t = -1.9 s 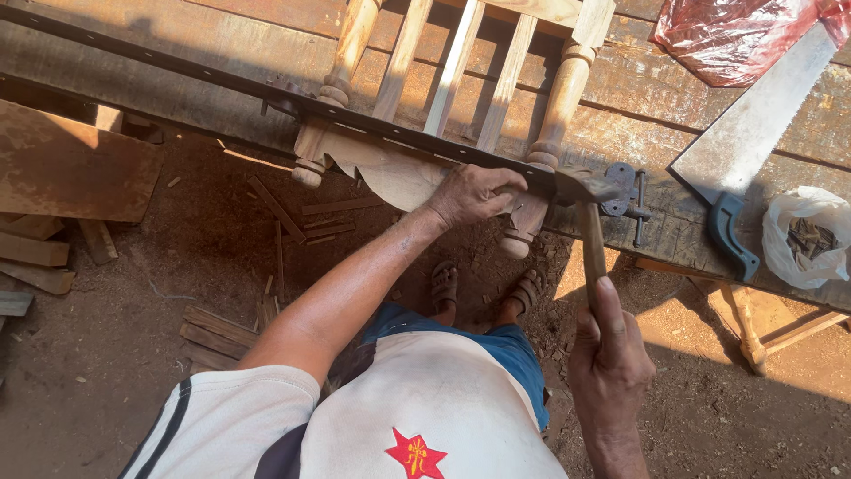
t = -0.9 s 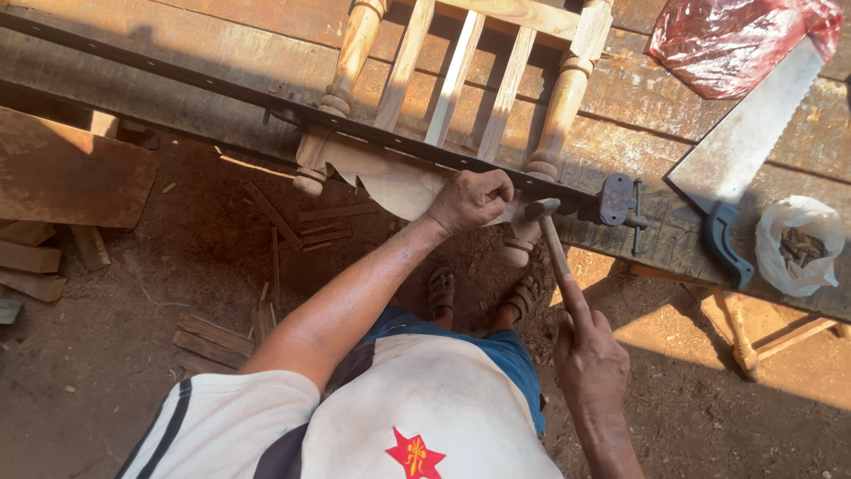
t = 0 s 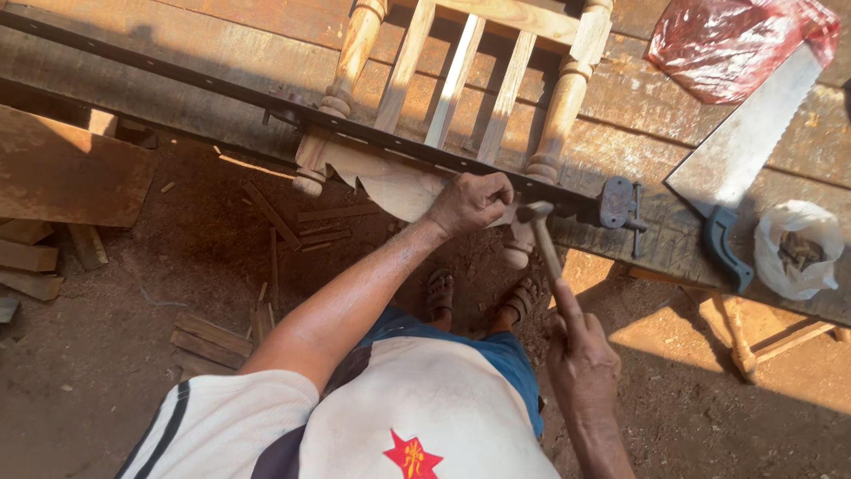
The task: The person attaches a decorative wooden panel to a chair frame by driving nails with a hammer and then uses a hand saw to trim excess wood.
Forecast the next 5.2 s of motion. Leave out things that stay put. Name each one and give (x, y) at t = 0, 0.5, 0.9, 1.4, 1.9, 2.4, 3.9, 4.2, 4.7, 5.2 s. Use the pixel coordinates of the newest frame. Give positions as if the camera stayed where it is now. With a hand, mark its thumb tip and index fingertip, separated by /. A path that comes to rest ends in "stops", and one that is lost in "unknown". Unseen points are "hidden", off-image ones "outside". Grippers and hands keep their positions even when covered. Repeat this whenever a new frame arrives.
hammer with wooden handle: (551, 258) (556, 255) (551, 257) (555, 266) (612, 280) (584, 281) (580, 274) (583, 284) (595, 286) (606, 291)
handful of small dark nails: hidden hidden hidden hidden (495, 249) (526, 286) hidden hidden hidden hidden
single small nail: hidden hidden hidden hidden hidden hidden (545, 290) (536, 303) (523, 221) (529, 213)
left hand: (501, 198)/(503, 198) (498, 198)/(500, 197) (501, 200)/(504, 198) (495, 205)/(498, 204) (488, 199)/(531, 215) (486, 225)/(571, 247) (537, 280)/(540, 284) (526, 289)/(530, 294) (520, 228)/(522, 225) (525, 214)/(525, 208)
right hand: (555, 323)/(566, 284) (564, 322)/(578, 285) (554, 331)/(563, 292) (562, 332)/(576, 292) (576, 314)/(590, 309) (543, 304)/(547, 294) (543, 298)/(548, 293) (533, 299)/(549, 313) (556, 309)/(565, 308) (589, 344)/(602, 318)

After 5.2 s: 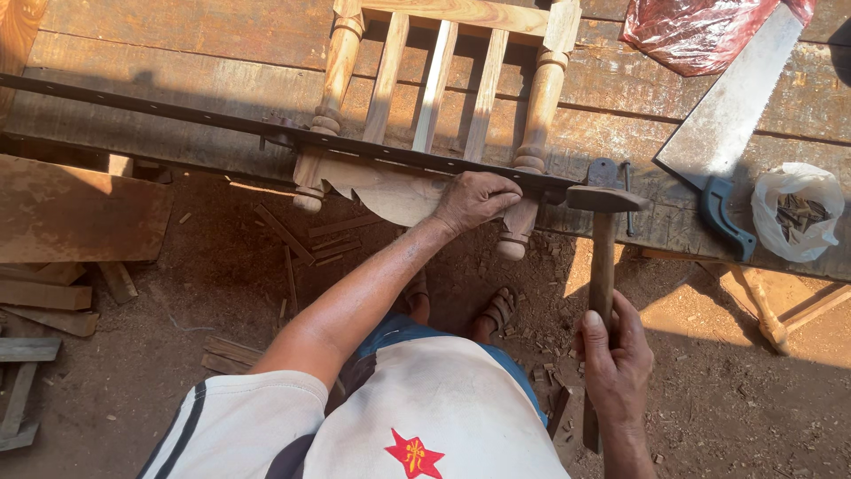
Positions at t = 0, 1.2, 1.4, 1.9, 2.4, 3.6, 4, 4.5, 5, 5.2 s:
hammer with wooden handle: (602, 263) (559, 239) (565, 233) (578, 245) (548, 237) (544, 233) (545, 238) (545, 235) (532, 222) (462, 209)
left hand: (518, 199)/(518, 194) (519, 204)/(515, 198) (512, 201)/(512, 194) (496, 195)/(497, 189) (497, 193)/(495, 188) (493, 188)/(491, 182) (493, 187)/(490, 181) (482, 186)/(478, 182) (380, 176)/(445, 171) (363, 171)/(431, 166)
right hand: (591, 317)/(602, 291) (565, 294)/(577, 257) (569, 293)/(581, 257) (566, 295)/(579, 265) (558, 294)/(563, 256) (553, 287)/(556, 249) (550, 294)/(553, 255) (553, 292)/(561, 255) (498, 226)/(502, 234) (430, 225)/(434, 216)

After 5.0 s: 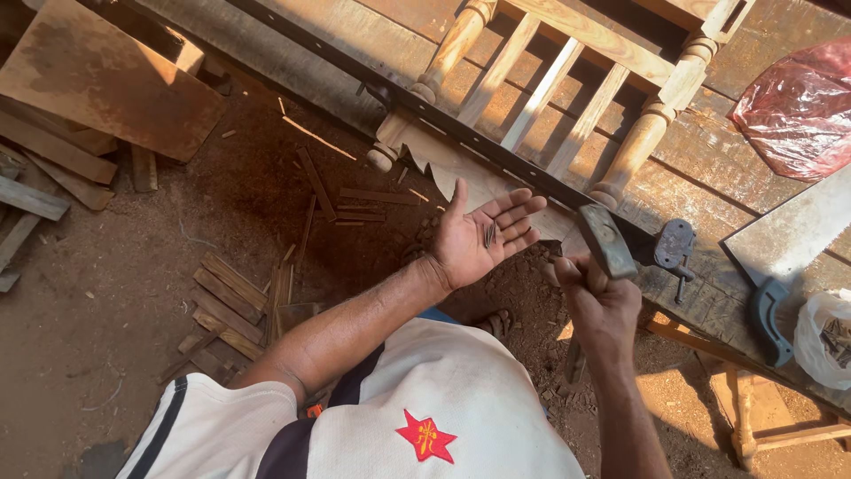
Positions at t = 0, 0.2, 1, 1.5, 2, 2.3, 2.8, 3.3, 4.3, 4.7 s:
hammer with wooden handle: (597, 275) (532, 240) (488, 219) (500, 219) (487, 228) (502, 239) (523, 279) (514, 249) (454, 167) (454, 165)
handful of small dark nails: (488, 236) (477, 228) (451, 216) hidden hidden hidden hidden hidden hidden hidden
single small nail: hidden hidden hidden (468, 223) (465, 217) (423, 136) (425, 134) (428, 132) (429, 140) (430, 140)
left hand: (458, 177)/(524, 194) (441, 166)/(513, 185) (443, 165)/(494, 199) (462, 217)/(464, 226) (456, 208)/(465, 213) (423, 139)/(428, 141) (423, 133)/(425, 127) (425, 135)/(425, 129) (429, 142)/(427, 137) (428, 142)/(427, 137)
right hand: (561, 268)/(561, 276) (495, 245)/(500, 237) (465, 218)/(462, 222) (472, 218)/(472, 219) (461, 223)/(465, 223) (486, 256)/(502, 241) (503, 290)/(502, 311) (492, 289)/(511, 266) (458, 228)/(465, 190) (456, 228)/(465, 192)

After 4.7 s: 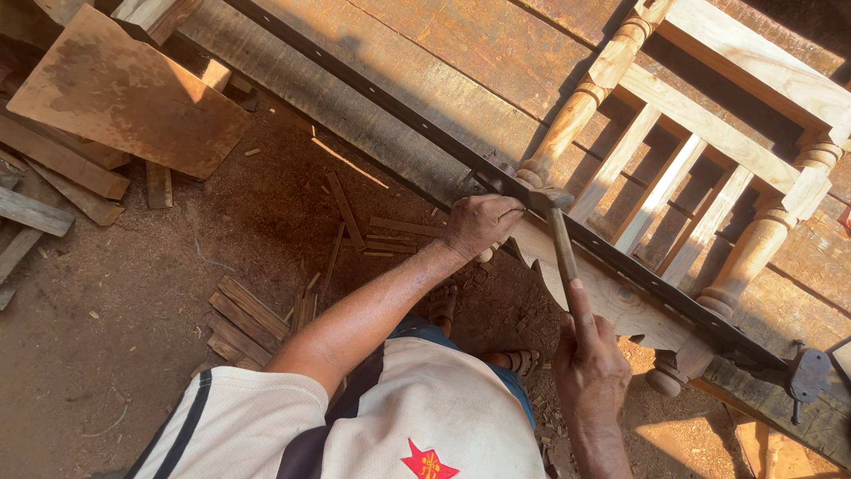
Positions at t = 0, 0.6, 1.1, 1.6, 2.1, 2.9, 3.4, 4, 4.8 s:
hammer with wooden handle: (564, 253) (567, 255) (581, 259) (548, 261) (557, 259) (542, 259) (552, 262) (569, 264) (554, 256)
left hand: (522, 213)/(519, 206) (510, 217)/(506, 202) (499, 226)/(492, 202) (500, 229)/(491, 206) (498, 227)/(488, 206) (489, 219)/(488, 203) stops
right hand: (564, 319)/(577, 285) (567, 321)/(582, 286) (567, 325)/(587, 292) (554, 320)/(564, 285) (557, 323)/(564, 288) (545, 321)/(557, 284) (553, 325)/(569, 292) (556, 327)/(576, 296) (552, 322)/(566, 288)

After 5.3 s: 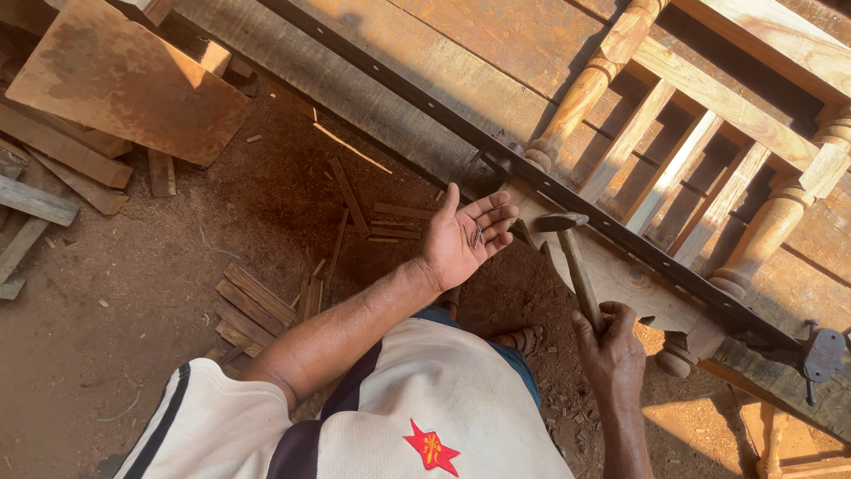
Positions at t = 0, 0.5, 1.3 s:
handful of small dark nails: (476, 237) (508, 251) (537, 261)
left hand: (449, 184)/(502, 199) (475, 190)/(546, 212) (501, 194)/(580, 223)
right hand: (578, 315)/(608, 310) (588, 310)/(621, 311) (544, 282)/(548, 276)

